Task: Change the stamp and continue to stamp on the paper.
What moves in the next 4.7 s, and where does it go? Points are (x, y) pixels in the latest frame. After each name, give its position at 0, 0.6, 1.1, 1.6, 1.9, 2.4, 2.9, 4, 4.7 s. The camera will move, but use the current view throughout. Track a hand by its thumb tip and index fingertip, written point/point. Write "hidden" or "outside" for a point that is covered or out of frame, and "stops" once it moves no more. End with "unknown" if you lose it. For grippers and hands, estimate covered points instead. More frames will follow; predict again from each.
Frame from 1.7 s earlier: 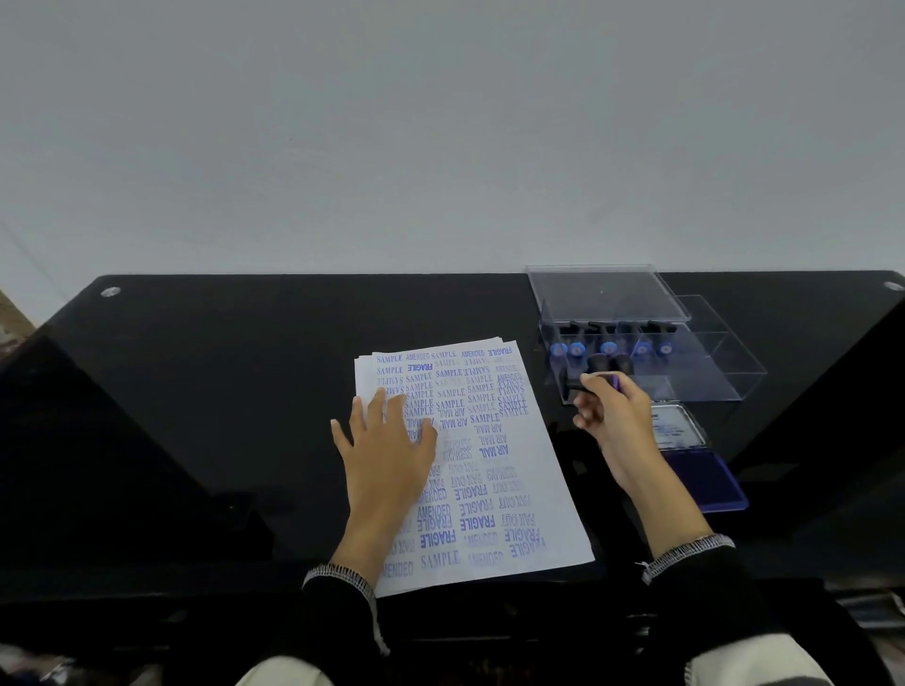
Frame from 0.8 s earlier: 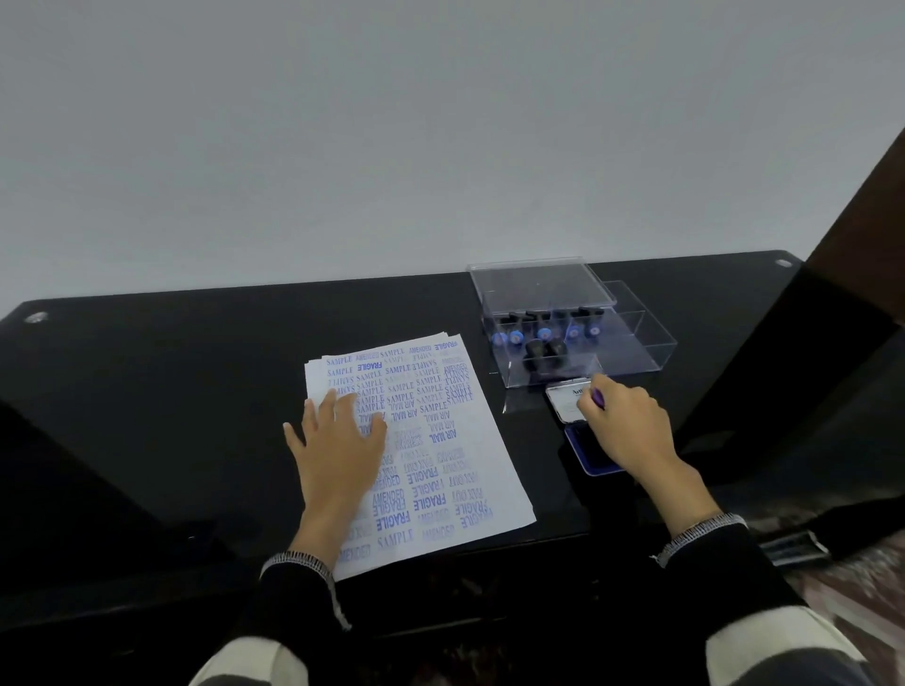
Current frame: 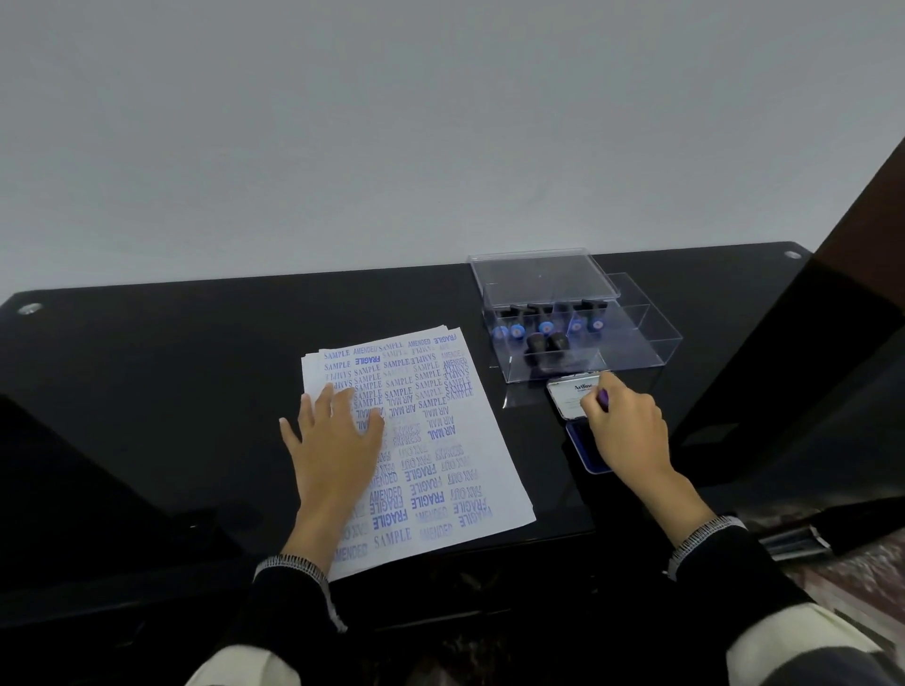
black stamp with purple top: (604, 405) (595, 406) (530, 391) (475, 366) (472, 377) (463, 379) stops
right hand: (597, 394)/(607, 411) (591, 392)/(600, 404) (514, 378)/(530, 396) (459, 352)/(473, 365) (460, 362)/(479, 376) (450, 370)/(463, 377) (447, 372)/(459, 375) (445, 375)/(458, 377) (448, 381)/(463, 383)

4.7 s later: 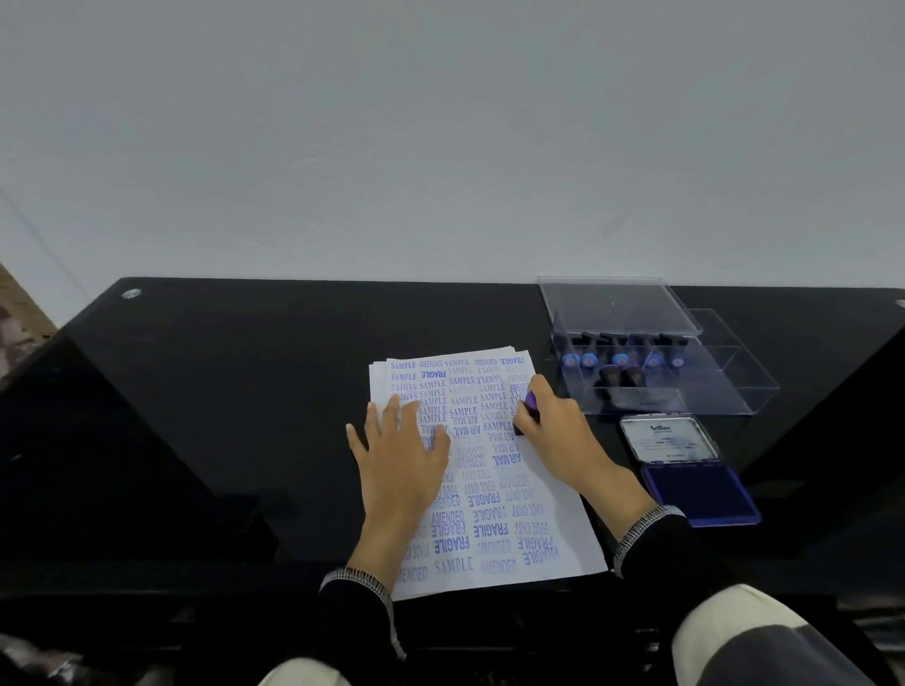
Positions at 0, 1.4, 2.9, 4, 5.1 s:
black stamp with purple top: (529, 410) (612, 407) (665, 346) (599, 368) hidden
right hand: (518, 406)/(534, 411) (618, 387)/(613, 398) (647, 334)/(652, 338) (598, 347)/(593, 353) (577, 338)/(610, 334)

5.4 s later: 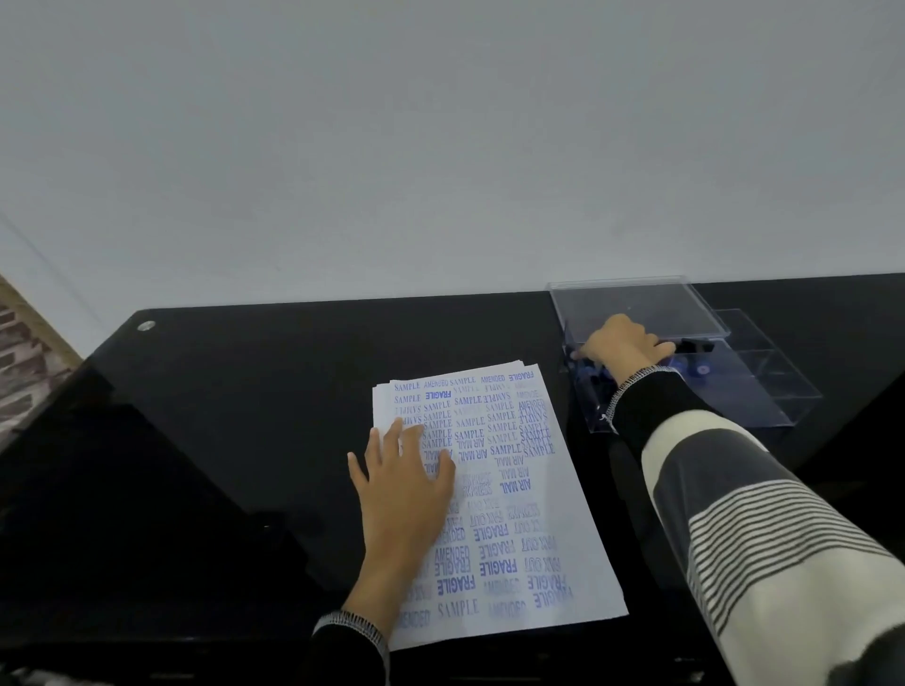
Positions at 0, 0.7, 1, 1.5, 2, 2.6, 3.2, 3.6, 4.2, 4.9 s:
black stamp with blue top: (578, 355) (676, 374) (756, 455) (741, 482) (722, 486) (727, 488) (726, 488) (729, 488) (694, 471) (561, 439)
left hand: (442, 445)/(419, 418) (445, 453)/(436, 444) (502, 456)/(497, 435) (693, 562)/(659, 482) (664, 514)/(647, 481) (455, 448)/(443, 421) (455, 463)/(431, 426) stops
right hand: (585, 350)/(610, 343) (649, 356)/(648, 361) (718, 425)/(740, 452) (718, 466)/(736, 485) (720, 470)/(723, 474) (722, 469)/(730, 481) (717, 467)/(727, 480) (717, 470)/(731, 485) (677, 447)/(689, 465) (548, 432)/(563, 445)

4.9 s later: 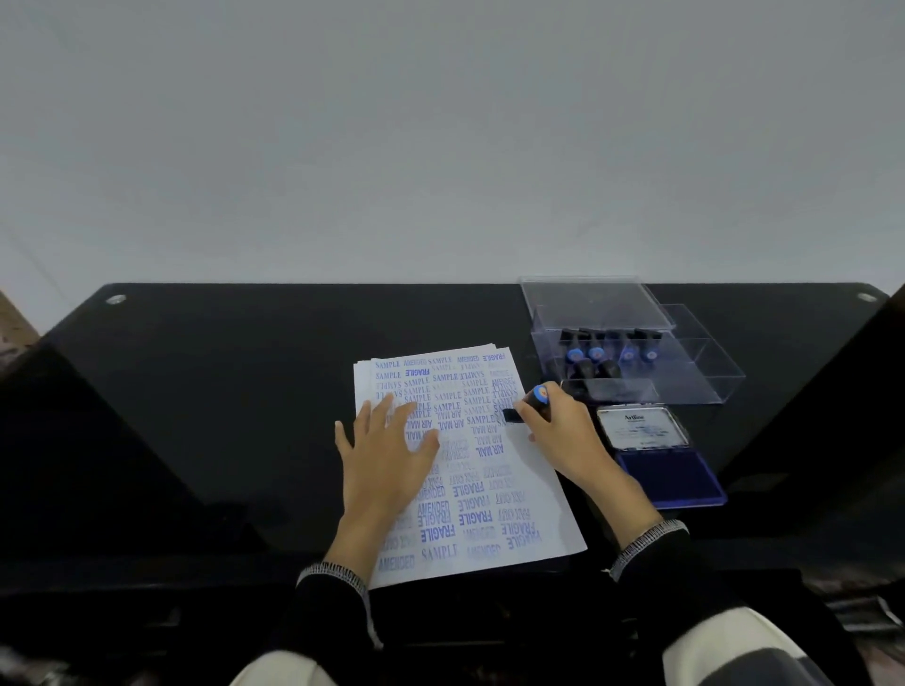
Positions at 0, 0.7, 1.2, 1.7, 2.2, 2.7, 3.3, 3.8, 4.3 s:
black stamp with blue top: (530, 403) (516, 411) (516, 412) (516, 413) (516, 412) (578, 399) (609, 413) (665, 434) (657, 440)
right hand: (518, 401)/(530, 413) (508, 409)/(523, 414) (508, 413)/(521, 416) (507, 414)/(519, 414) (507, 415)/(517, 412) (560, 394)/(564, 404) (601, 399)/(593, 419) (651, 425)/(659, 439) (646, 432)/(655, 444)

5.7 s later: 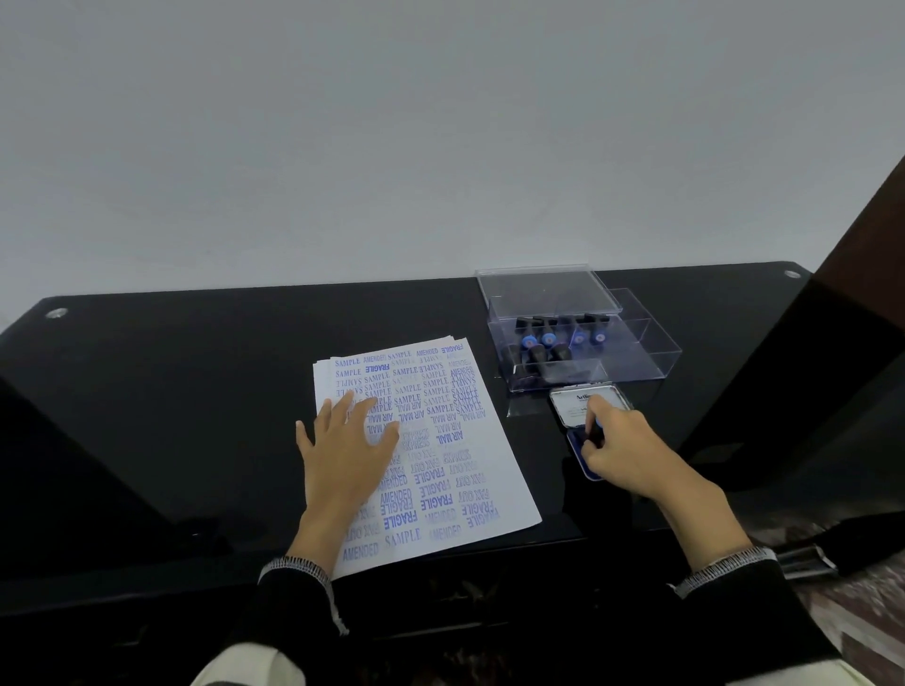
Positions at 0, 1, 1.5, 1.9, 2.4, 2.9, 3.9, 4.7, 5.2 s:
black stamp with blue top: (595, 431) (589, 431) (604, 426) (591, 431) (594, 432) (572, 434) (482, 399) (475, 405) (475, 405)
right hand: (591, 445)/(593, 436) (582, 442)/(591, 436) (595, 439)/(600, 432) (594, 444)/(596, 433) (591, 443)/(598, 436) (578, 435)/(580, 420) (471, 398)/(489, 404) (466, 405)/(482, 407) (470, 408)/(481, 409)

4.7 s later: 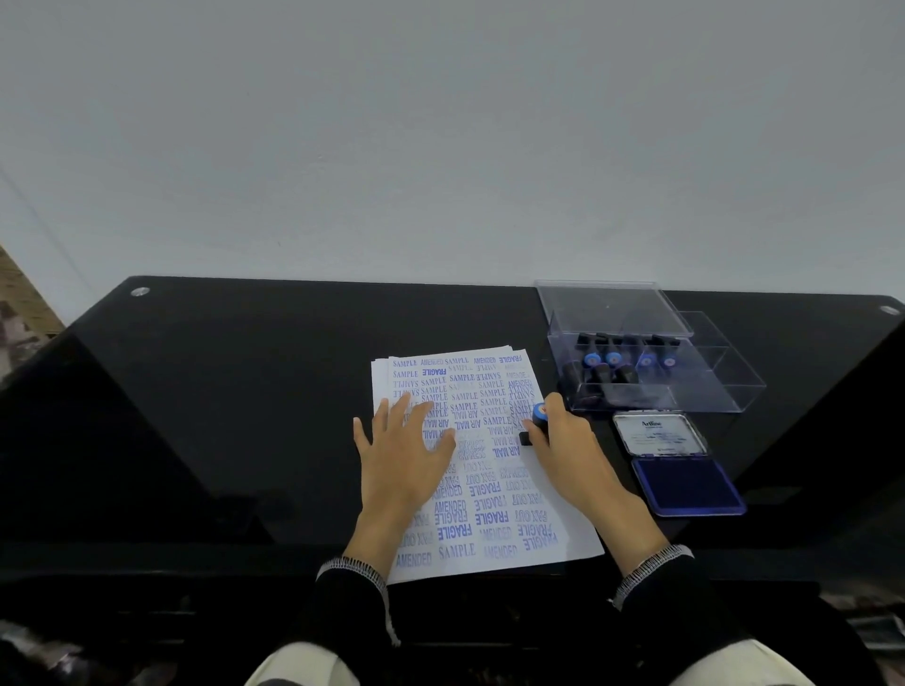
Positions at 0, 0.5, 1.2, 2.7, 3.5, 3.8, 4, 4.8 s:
black stamp with blue top: (537, 421) (537, 421) (537, 420) (538, 420) (599, 407) (594, 411) (602, 390) (604, 324)
right hand: (527, 420)/(545, 424) (530, 424)/(543, 426) (530, 418)/(545, 417) (531, 417)/(545, 415) (580, 401)/(582, 407) (573, 404)/(578, 416) (590, 382)/(590, 382) (597, 322)/(606, 326)

